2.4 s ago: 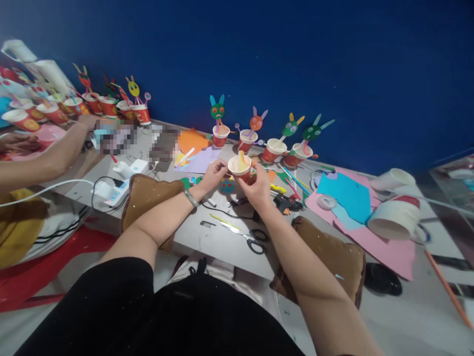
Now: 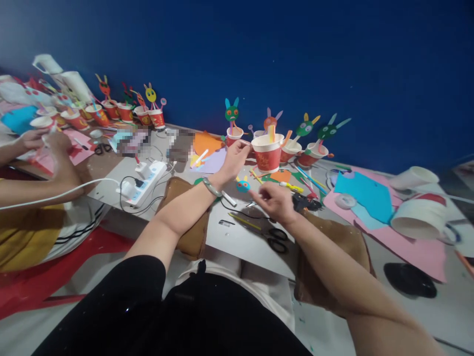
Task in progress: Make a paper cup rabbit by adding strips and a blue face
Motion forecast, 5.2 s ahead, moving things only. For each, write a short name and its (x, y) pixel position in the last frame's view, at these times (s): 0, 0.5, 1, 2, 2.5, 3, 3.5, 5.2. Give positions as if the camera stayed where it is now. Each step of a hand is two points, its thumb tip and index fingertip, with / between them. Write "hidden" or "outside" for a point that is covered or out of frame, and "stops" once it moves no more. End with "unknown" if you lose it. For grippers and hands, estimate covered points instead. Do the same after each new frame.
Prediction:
red paper cup with orange, yellow and pink straws: (267, 152) (282, 175) (278, 180) (276, 181) (270, 183) (263, 186) stops
left hand: (252, 144)/(250, 146) (273, 165)/(266, 167) (273, 172)/(262, 177) (271, 172)/(260, 175) (268, 170)/(262, 166) (264, 176)/(260, 175) (269, 176)/(259, 173) (269, 171)/(258, 178)
right hand: (247, 193)/(260, 197) (267, 183)/(283, 166) (266, 189)/(274, 172) (265, 188)/(271, 172) (260, 192)/(268, 173) (254, 197)/(259, 174) (255, 197)/(259, 174) (255, 192)/(262, 178)

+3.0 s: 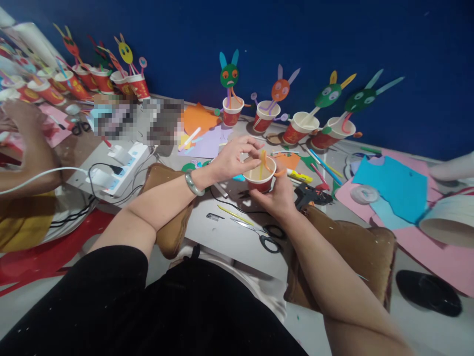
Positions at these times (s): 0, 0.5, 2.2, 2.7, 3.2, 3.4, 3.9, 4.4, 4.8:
red paper cup with orange, yellow and pink straws: (261, 175) (260, 175) (259, 173) (253, 176) (251, 178) (249, 179) (246, 182) (249, 178) (258, 169)
right hand: (249, 187)/(256, 160) (250, 187)/(256, 159) (249, 183)/(261, 164) (259, 174)/(265, 159) (263, 170)/(266, 178) (260, 172)/(265, 181) (256, 178)/(264, 184) (260, 171)/(265, 178) (269, 165)/(272, 170)

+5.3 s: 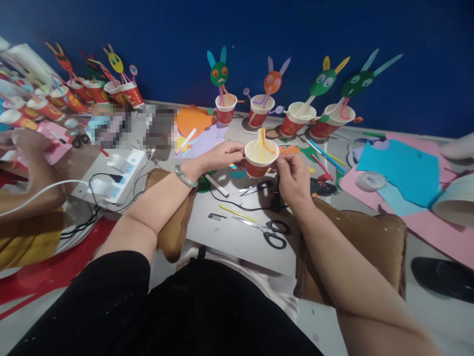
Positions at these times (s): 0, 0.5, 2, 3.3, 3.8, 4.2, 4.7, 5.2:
red paper cup with orange, yellow and pink straws: (260, 158) (266, 163) (261, 162) (267, 176) (271, 180) stops
left hand: (242, 159)/(239, 160) (252, 153)/(243, 158) (272, 176)/(267, 149) (270, 201)/(277, 168) (268, 202)/(281, 163) (269, 205)/(282, 167) (268, 204)/(279, 167) (268, 203)/(276, 168)
right hand: (275, 156)/(274, 162) (257, 173)/(272, 144) unknown

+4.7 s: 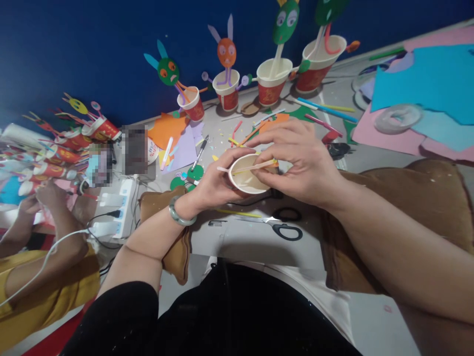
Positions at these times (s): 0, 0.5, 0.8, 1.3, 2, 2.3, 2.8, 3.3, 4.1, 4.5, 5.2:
red paper cup with orange, yellow and pink straws: (251, 174) (249, 175) (248, 175) (248, 164) (252, 166) (254, 168) (255, 167) (253, 169) (254, 160) (248, 167) (245, 172)
left hand: (259, 199)/(254, 153) (258, 198)/(252, 155) (257, 197)/(252, 155) (252, 189)/(245, 151) (249, 194)/(243, 150) (249, 195)/(243, 152) (249, 192)/(243, 152) (251, 192)/(244, 153) (243, 174)/(244, 151) (237, 155)/(235, 153) (225, 152)/(223, 153)
right hand: (251, 166)/(253, 170) (251, 169)/(248, 173) (247, 170)/(241, 171) (254, 154)/(253, 154) (254, 159)/(251, 160) (255, 160)/(254, 163) (258, 158)/(258, 163) (255, 162)/(256, 167) (257, 156)/(259, 160) (253, 161)/(255, 166) (249, 167)/(252, 170)

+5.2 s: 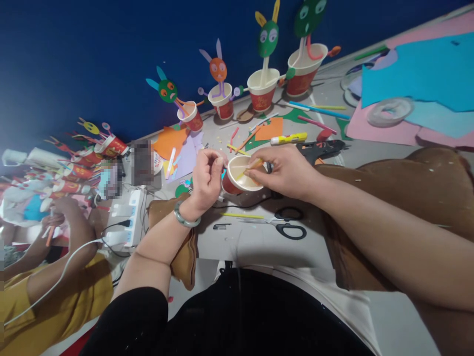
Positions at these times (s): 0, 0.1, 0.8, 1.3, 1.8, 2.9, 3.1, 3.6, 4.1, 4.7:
red paper cup with orange, yellow and pink straws: (242, 175) (240, 176) (246, 173) (246, 187) (240, 192) (233, 185) (230, 184) (227, 183) (228, 184) (231, 185)
left hand: (222, 158)/(221, 159) (219, 157)/(218, 159) (233, 161)/(228, 165) (242, 177)/(238, 169) (246, 182)/(239, 175) (232, 173)/(230, 176) (229, 173)/(227, 175) (229, 174)/(227, 176) (230, 177)/(226, 180) (230, 177)/(229, 180)
right hand: (247, 170)/(249, 173) (245, 171)/(249, 175) (248, 167)/(251, 169) (244, 177)/(248, 182) (238, 182)/(239, 184) (247, 177)/(255, 176) (240, 192)/(247, 189) (237, 186)/(254, 184) (238, 186)/(257, 181) (240, 202)/(232, 175)

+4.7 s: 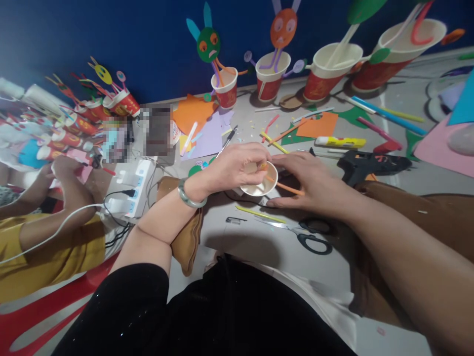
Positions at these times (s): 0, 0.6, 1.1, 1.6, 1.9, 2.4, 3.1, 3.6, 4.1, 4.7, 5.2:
red paper cup with orange, yellow and pink straws: (260, 180) (266, 175) (268, 171) (274, 156) (292, 141) (266, 149) (279, 177) (281, 172) (285, 168) (283, 183) (284, 191)
left hand: (264, 171)/(261, 174) (272, 165)/(267, 167) (272, 165)/(270, 162) (263, 148)/(260, 133) (255, 153)/(257, 109) (279, 170)/(280, 135) (276, 206)/(292, 150) (280, 201)/(289, 153) (276, 162)/(262, 158) (269, 176)/(265, 170) (267, 176)/(268, 175)
right hand: (264, 200)/(262, 168) (259, 190)/(262, 171) (264, 187)/(270, 169) (265, 181)/(272, 161) (269, 173)/(281, 154) (331, 163)/(302, 130) (292, 172)/(303, 166) (288, 162)/(295, 159) (293, 156)/(299, 155) (290, 166)/(295, 161) (288, 173)/(293, 165)

